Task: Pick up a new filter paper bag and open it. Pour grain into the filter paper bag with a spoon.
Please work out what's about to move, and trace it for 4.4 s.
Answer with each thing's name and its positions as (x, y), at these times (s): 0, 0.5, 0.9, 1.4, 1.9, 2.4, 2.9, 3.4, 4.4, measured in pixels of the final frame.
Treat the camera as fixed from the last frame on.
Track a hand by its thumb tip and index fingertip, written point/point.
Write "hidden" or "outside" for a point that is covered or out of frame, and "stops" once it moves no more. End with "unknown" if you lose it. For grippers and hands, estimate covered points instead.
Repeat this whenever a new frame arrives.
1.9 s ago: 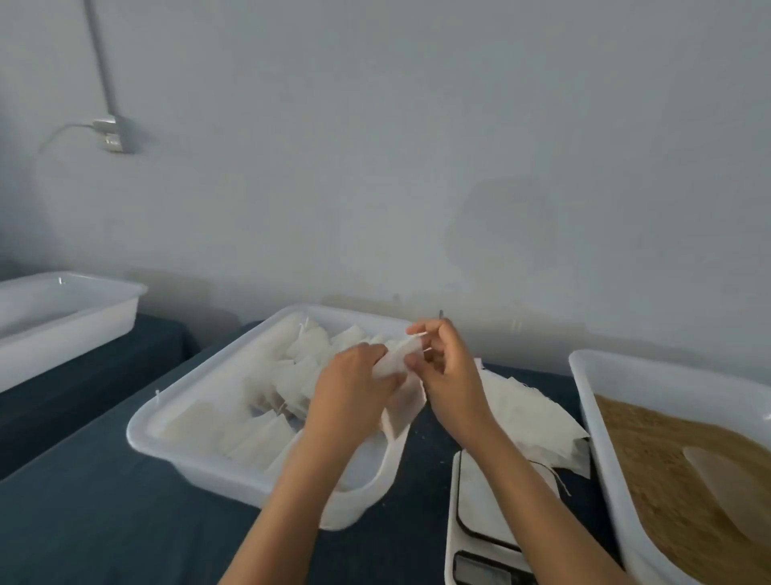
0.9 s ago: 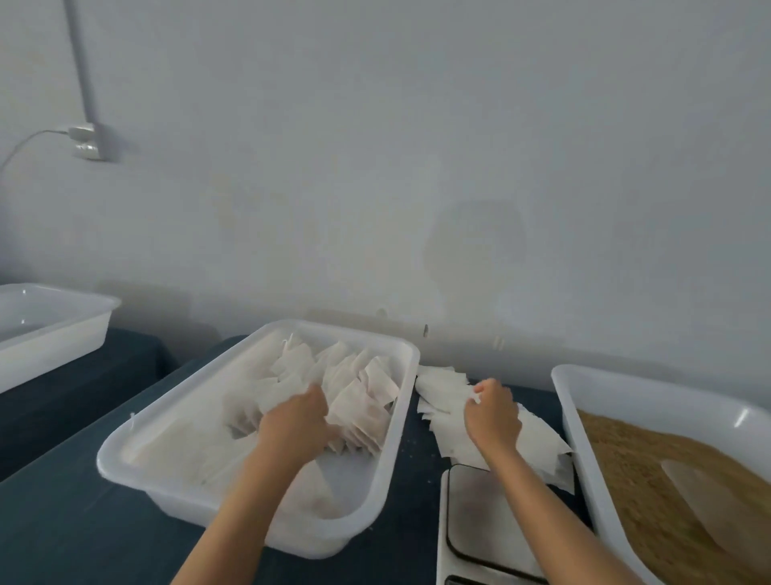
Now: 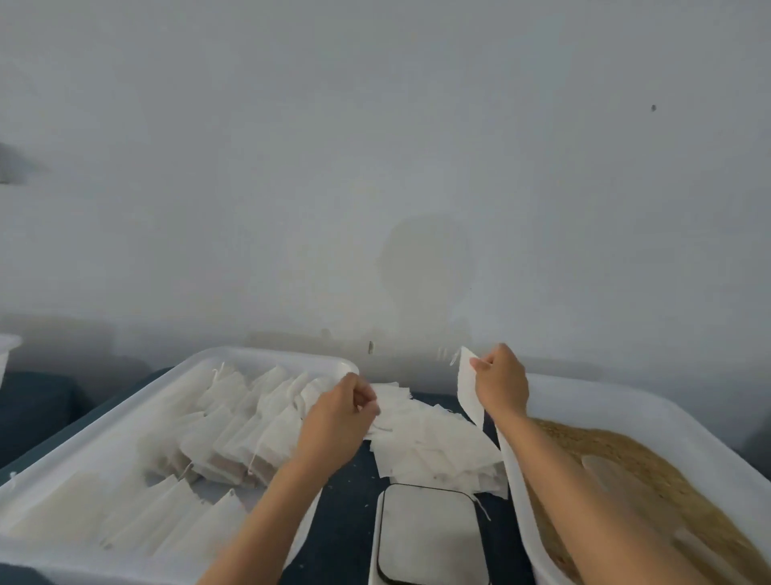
white filter paper bag: (470, 386) (604, 451) (604, 489) (605, 495) (609, 483) (565, 429) (557, 417) (568, 422) (589, 498)
clear plastic scoop: (638, 509) (638, 509) (638, 509) (638, 509) (638, 509) (636, 500) (622, 522) (659, 499) (668, 446)
left hand: (372, 399)/(372, 398) (583, 417)/(591, 425) (600, 441)/(601, 459) (619, 452)/(603, 462) (623, 460)/(608, 471) (576, 433)/(580, 439) (558, 420)/(560, 414) (544, 435)/(568, 416) (610, 472)/(603, 464)
right hand: (482, 356)/(487, 364) (604, 418)/(620, 436) (599, 456)/(613, 476) (605, 458)/(601, 470) (620, 455)/(615, 468) (685, 527)/(668, 525) (669, 505)/(660, 513) (706, 524)/(710, 511) (722, 425)/(697, 421)

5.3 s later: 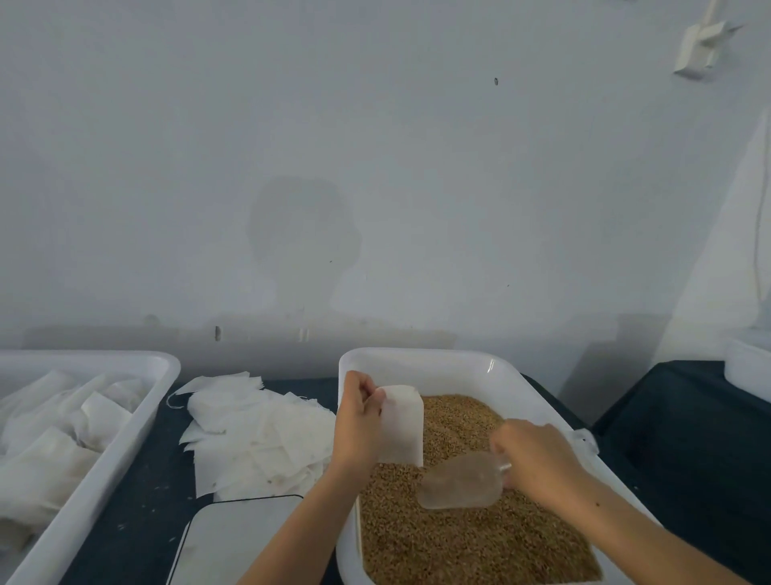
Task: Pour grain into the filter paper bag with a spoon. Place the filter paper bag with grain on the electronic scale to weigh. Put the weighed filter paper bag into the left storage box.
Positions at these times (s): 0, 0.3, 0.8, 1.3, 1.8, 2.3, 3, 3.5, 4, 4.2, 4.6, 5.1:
white filter paper bag: (400, 426) (400, 425) (375, 404) (230, 483) (247, 509) (245, 518) (243, 520) (154, 469) outside outside outside outside
clear plastic scoop: (465, 481) (446, 488) stops
left hand: (374, 390)/(376, 396) (373, 390)/(375, 396) (347, 364)/(347, 374) (220, 475)/(197, 505) (241, 498)/(216, 509) (156, 507)/(172, 506) (212, 486)/(215, 486) (175, 442)/(162, 437) outside outside outside (20, 486)/outside
right hand: (510, 461)/(500, 465) (482, 472)/(465, 470) (372, 403)/(368, 405) (238, 474)/(242, 500) (254, 502)/(265, 521) (302, 495)/(287, 489) (281, 487)/(270, 501) (182, 436)/(184, 453) outside outside outside (257, 422)/(283, 395)

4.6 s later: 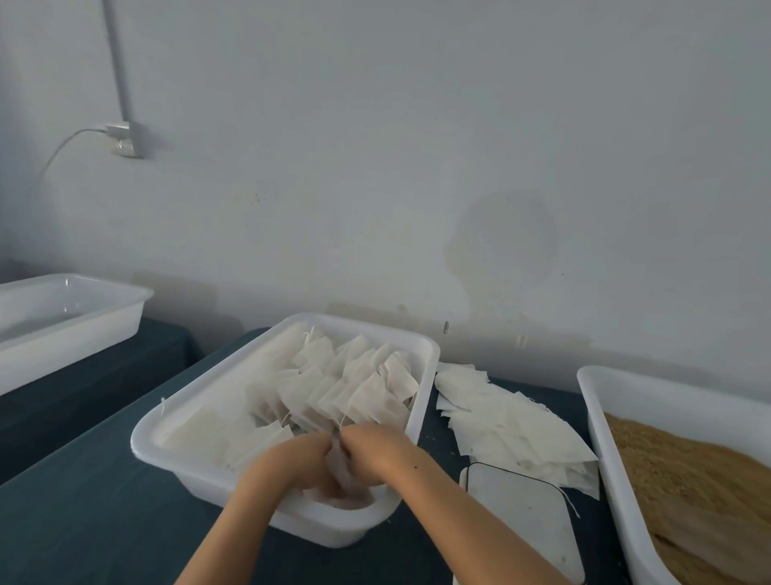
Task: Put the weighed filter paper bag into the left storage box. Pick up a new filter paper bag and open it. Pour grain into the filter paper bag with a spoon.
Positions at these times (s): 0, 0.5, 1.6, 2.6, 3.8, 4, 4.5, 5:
white filter paper bag: hidden hidden (692, 408) (744, 473) (743, 469) (710, 458) (729, 501) (734, 502)
clear plastic scoop: (720, 540) (720, 540) (720, 540) (720, 540) (720, 540) (720, 540) outside outside
left hand: (336, 491)/(333, 465) (382, 406)/(370, 394) (673, 413)/(652, 403) (749, 477)/(746, 487) (749, 467)/(732, 473) (729, 459)/(716, 458) (701, 440)/(702, 446) (701, 439)/(701, 446)
right hand: (352, 460)/(350, 457) (512, 411)/(531, 393) (710, 379)/(711, 391) (753, 466)/(721, 476) (750, 471)/(750, 492) (762, 478)/(766, 495) outside outside

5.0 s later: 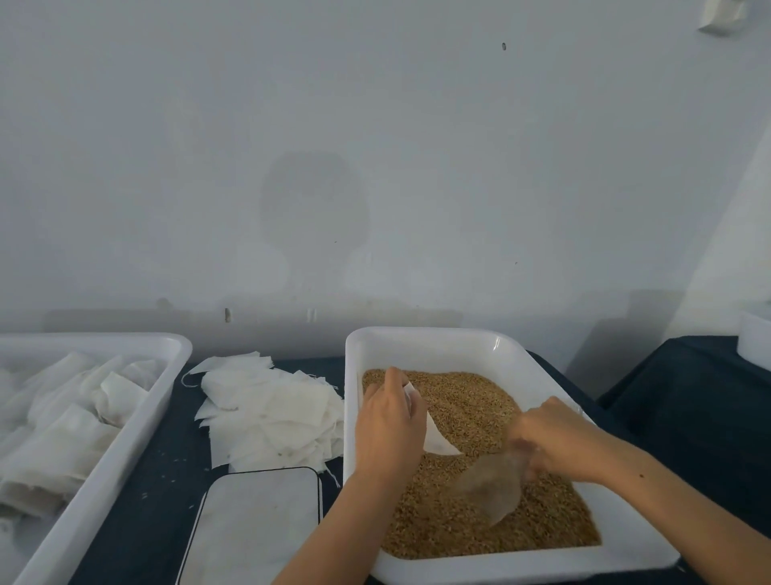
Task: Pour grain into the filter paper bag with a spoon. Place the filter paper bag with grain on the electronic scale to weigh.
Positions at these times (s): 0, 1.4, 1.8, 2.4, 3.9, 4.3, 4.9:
white filter paper bag: (432, 432) (418, 438) (406, 434) (402, 411) (262, 480) stops
clear plastic scoop: (493, 485) (473, 383) (490, 384) (455, 463) (440, 472) stops
left hand: (411, 383)/(410, 390) (433, 416)/(431, 409) (395, 395)/(403, 397) (384, 380)/(389, 386) (246, 466)/(233, 471) (173, 473)/(183, 469) (172, 484)/(183, 475)
right hand: (509, 466)/(507, 459) (507, 359)/(501, 352) (527, 354)/(520, 352) (478, 455)/(481, 453) (276, 453)/(277, 456) (311, 464)/(312, 441) (312, 465)/(306, 451)

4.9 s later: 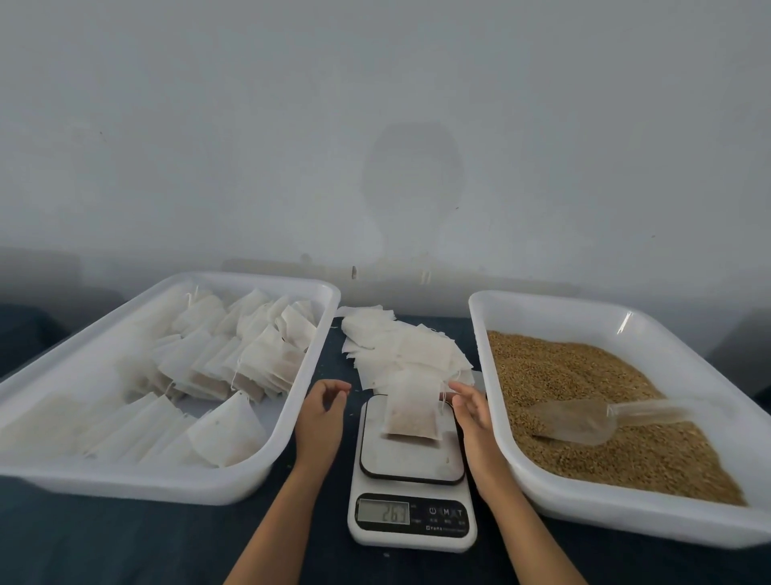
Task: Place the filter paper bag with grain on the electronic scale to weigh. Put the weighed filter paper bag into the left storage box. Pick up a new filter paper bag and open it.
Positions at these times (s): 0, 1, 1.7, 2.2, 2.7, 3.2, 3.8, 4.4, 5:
white filter paper bag: (412, 406) (374, 319) (133, 361) hidden hidden hidden hidden hidden hidden
white filter paper bag: hidden hidden hidden hidden hidden hidden (451, 294) (587, 361) (578, 374)
left hand: (341, 393)/(350, 388) (358, 321)/(348, 305) (106, 356)/(101, 350) (77, 369)/(94, 357) (103, 333)/(119, 308) (135, 334)/(148, 324) (376, 291)/(375, 282) (582, 332)/(569, 336) (585, 334)/(596, 362)
right hand: (453, 398)/(445, 386) (378, 310)/(384, 317) (138, 332)/(124, 341) (120, 385)/(120, 393) (339, 299)/(329, 302) (417, 342)/(412, 341) (457, 272)/(453, 285) (607, 327)/(592, 339) (580, 342)/(567, 363)

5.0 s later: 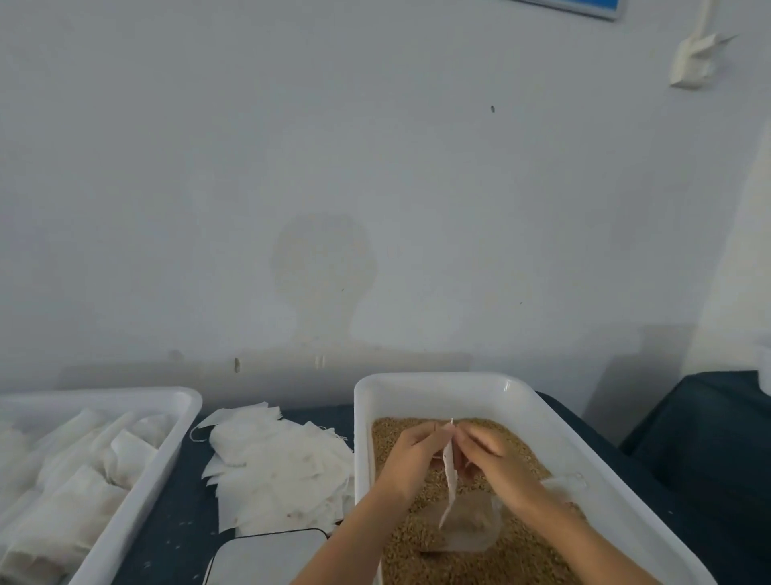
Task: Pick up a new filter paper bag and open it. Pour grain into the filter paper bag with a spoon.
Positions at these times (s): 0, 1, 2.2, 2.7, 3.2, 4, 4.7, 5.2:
white filter paper bag: (449, 473) (444, 476) (435, 479) (407, 432) (411, 433) (439, 479) (443, 497) (439, 494)
clear plastic scoop: (470, 521) (470, 521) (470, 521) (487, 490) (450, 488) (502, 441) stops
left hand: (450, 426)/(463, 458) (449, 438)/(450, 457) (423, 421)/(423, 434) (392, 411)/(395, 413) (399, 411)/(403, 410) (445, 468)/(442, 456) (442, 468)/(453, 463) (432, 452)/(440, 455)
right hand: (447, 435)/(442, 458) (451, 440)/(448, 464) (466, 443)/(472, 462) (524, 467)/(522, 461) (472, 481)/(477, 473) (553, 445)/(551, 427) (551, 430)/(546, 412) (556, 442)/(563, 428)

